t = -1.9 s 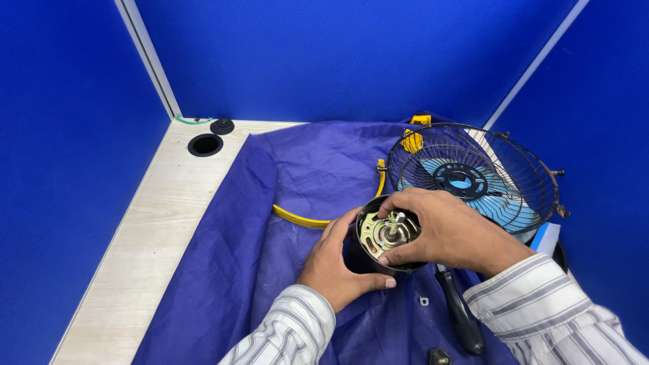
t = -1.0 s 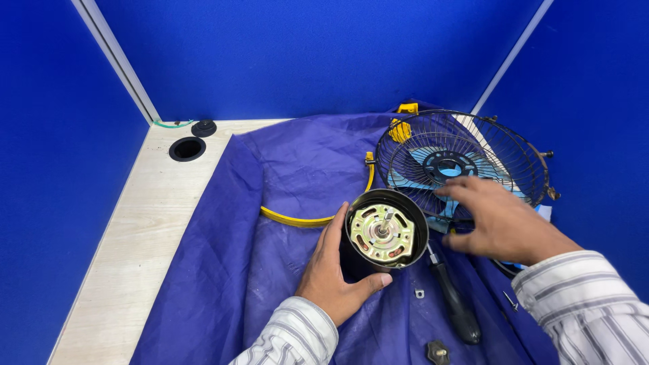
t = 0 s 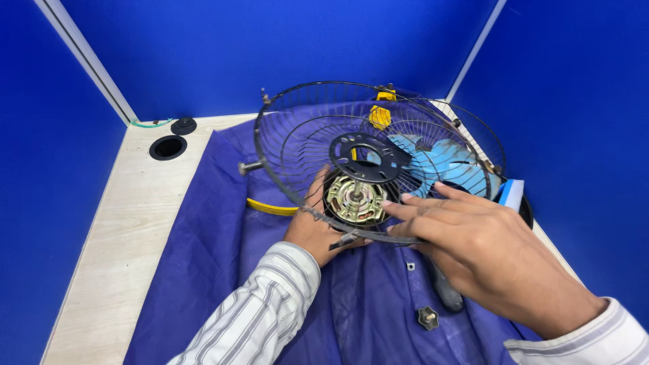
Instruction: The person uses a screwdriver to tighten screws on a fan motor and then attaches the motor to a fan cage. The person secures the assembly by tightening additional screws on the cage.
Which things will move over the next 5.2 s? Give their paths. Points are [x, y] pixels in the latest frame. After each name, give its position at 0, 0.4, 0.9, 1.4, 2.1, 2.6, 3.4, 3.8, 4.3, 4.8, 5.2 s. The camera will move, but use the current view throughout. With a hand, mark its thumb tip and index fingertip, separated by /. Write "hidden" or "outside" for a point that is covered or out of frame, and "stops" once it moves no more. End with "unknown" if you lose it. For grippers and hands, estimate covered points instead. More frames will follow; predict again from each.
black wire fan cage with clips: [365, 159] [361, 195] [362, 200] [359, 202] [358, 198] [357, 200] [361, 201] [360, 201] [360, 204] [360, 209] [361, 210]
left hand: [375, 236]/[376, 182] [365, 245]/[343, 185] [235, 219]/[277, 210] [274, 247]/[275, 220] [309, 278]/[278, 244] [328, 293]/[290, 259] [307, 282]/[288, 255] [273, 263]/[278, 255] [269, 262]/[277, 249] [276, 266]/[277, 248] [300, 272]/[272, 244]
right hand: [424, 245]/[402, 230] [424, 281]/[395, 267] [428, 287]/[390, 272] [430, 300]/[398, 282] [445, 281]/[422, 271] [455, 270]/[444, 273] [482, 253]/[458, 230] [532, 255]/[524, 243] [475, 266]/[475, 254] [464, 246]/[466, 234] [468, 159]/[465, 149]

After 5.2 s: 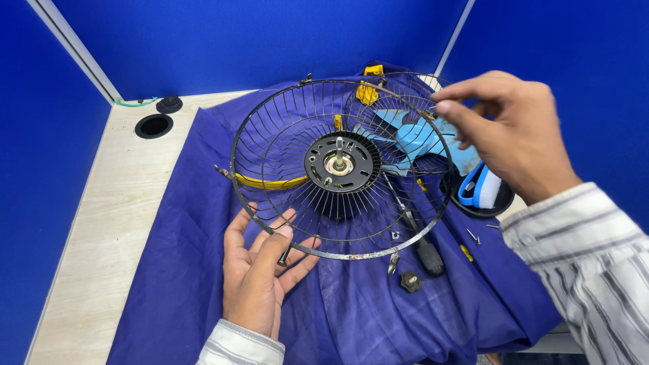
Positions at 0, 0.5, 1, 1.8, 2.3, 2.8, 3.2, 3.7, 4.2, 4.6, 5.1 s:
small silver screw: [434, 109] [350, 134] [345, 139] [347, 144] [347, 143] [345, 141] hidden hidden hidden hidden [347, 145]
left hand: [281, 223]/[256, 203] [283, 226]/[243, 207] [282, 226]/[240, 209] [285, 227]/[254, 202] [289, 226]/[257, 203] [283, 224]/[255, 199] [283, 222]/[255, 200] [286, 224]/[256, 198] [283, 223]/[253, 196] [282, 223]/[254, 196] [280, 226]/[251, 201]
right hand: [445, 110]/[443, 101] [352, 135]/[347, 129] [351, 138]/[346, 132] [350, 145]/[351, 136] [339, 144]/[350, 139] [348, 145]/[346, 138] [349, 145]/[345, 132] [343, 144]/[345, 133] [336, 143]/[352, 146] [346, 148]/[352, 142] [354, 148]/[347, 139]

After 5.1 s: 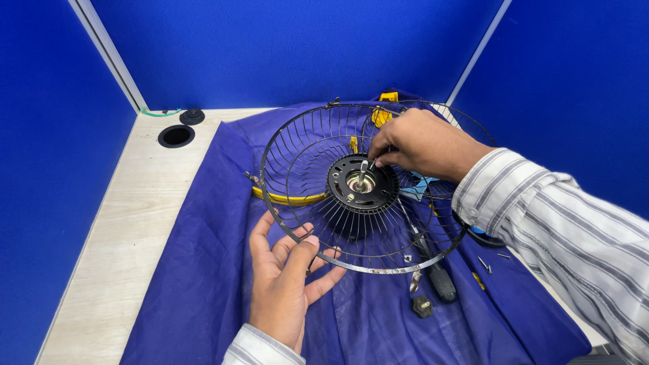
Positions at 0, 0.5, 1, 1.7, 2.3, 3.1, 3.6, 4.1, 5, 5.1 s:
right hand: [378, 167]/[371, 158] [377, 167]/[370, 159] [371, 167]/[382, 160] [367, 167]/[377, 156] [370, 163]/[382, 159] [375, 168]/[373, 160] [367, 164]/[377, 160] [366, 161]/[378, 161] [373, 167]/[369, 156] [367, 166]/[370, 157]

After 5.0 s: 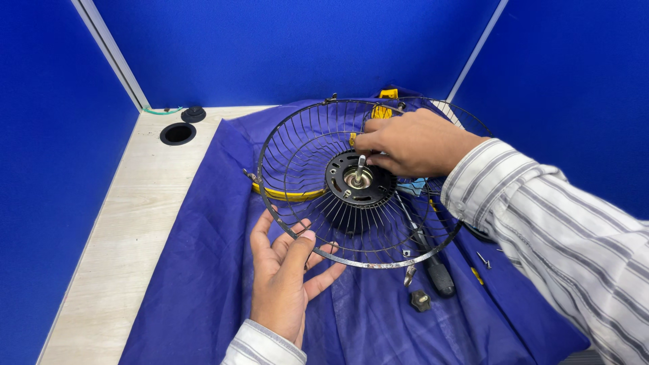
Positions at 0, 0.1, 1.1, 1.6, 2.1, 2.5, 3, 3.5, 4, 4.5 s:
black-handled screwdriver: [426, 251] [426, 251] [426, 251] [426, 251] [426, 251] [426, 251] [426, 251] [430, 244] [434, 246] [468, 236]
left hand: [306, 228]/[279, 205] [305, 228]/[278, 206] [309, 229]/[280, 207] [306, 228]/[278, 208] [306, 226]/[279, 205] [306, 227]/[281, 207] [288, 217]/[283, 204] [267, 223]/[284, 212] [272, 239]/[284, 226] [274, 263]/[270, 247]
right hand: [371, 165]/[367, 154] [366, 164]/[369, 155] [370, 167]/[363, 157] [364, 165]/[366, 162] [369, 164]/[361, 151] [363, 156]/[388, 163] [446, 164]/[442, 152] [423, 243]/[436, 223] [421, 250]/[438, 241] [461, 247]/[478, 241]

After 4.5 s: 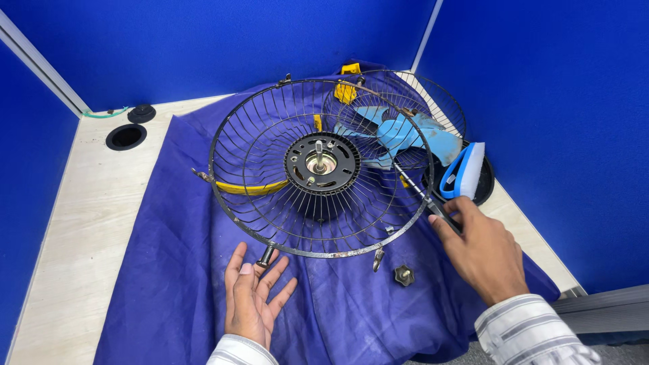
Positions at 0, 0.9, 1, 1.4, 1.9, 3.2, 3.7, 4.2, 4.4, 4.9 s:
black-handled screwdriver: [438, 211] [460, 118] [441, 113] [410, 56] [383, 31] [373, 11] [377, 18] [377, 19] [377, 18] [345, 12]
left hand: [245, 262]/[243, 244] [244, 265]/[249, 244] [243, 268]/[249, 243] [236, 259]/[244, 240] [231, 207]/[198, 170] [264, 223]/[208, 167] stops
right hand: [435, 221]/[451, 212] [483, 137]/[489, 102] [466, 127]/[479, 86] [425, 44]/outside [400, 21]/outside [382, 16]/outside [387, 24]/outside [388, 27]/outside [386, 28]/outside [348, 21]/outside

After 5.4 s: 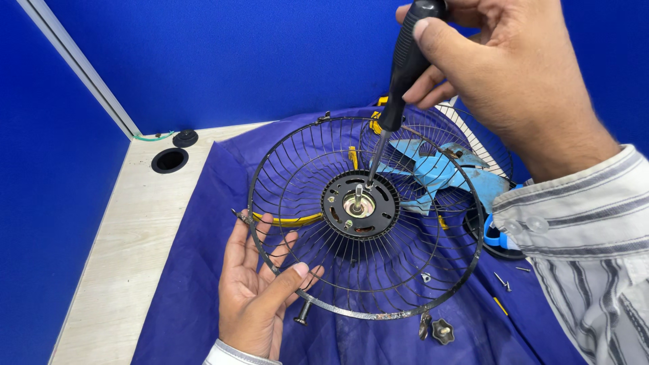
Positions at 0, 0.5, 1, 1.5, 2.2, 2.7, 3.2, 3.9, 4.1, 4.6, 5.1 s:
black-handled screwdriver: [402, 86] [402, 89] [405, 89] [397, 89] [401, 92] [406, 94] [417, 95] [412, 92] [401, 99] stops
right hand: [426, 30]/[415, 13] [433, 17]/[399, 11] [407, 21]/[407, 17] [419, 21]/[420, 19] [447, 22]/[404, 1] [406, 33]/[425, 5] [457, 30]/outside [454, 31]/outside [416, 51]/[422, 27] [439, 33]/outside [395, 40]/[418, 6]

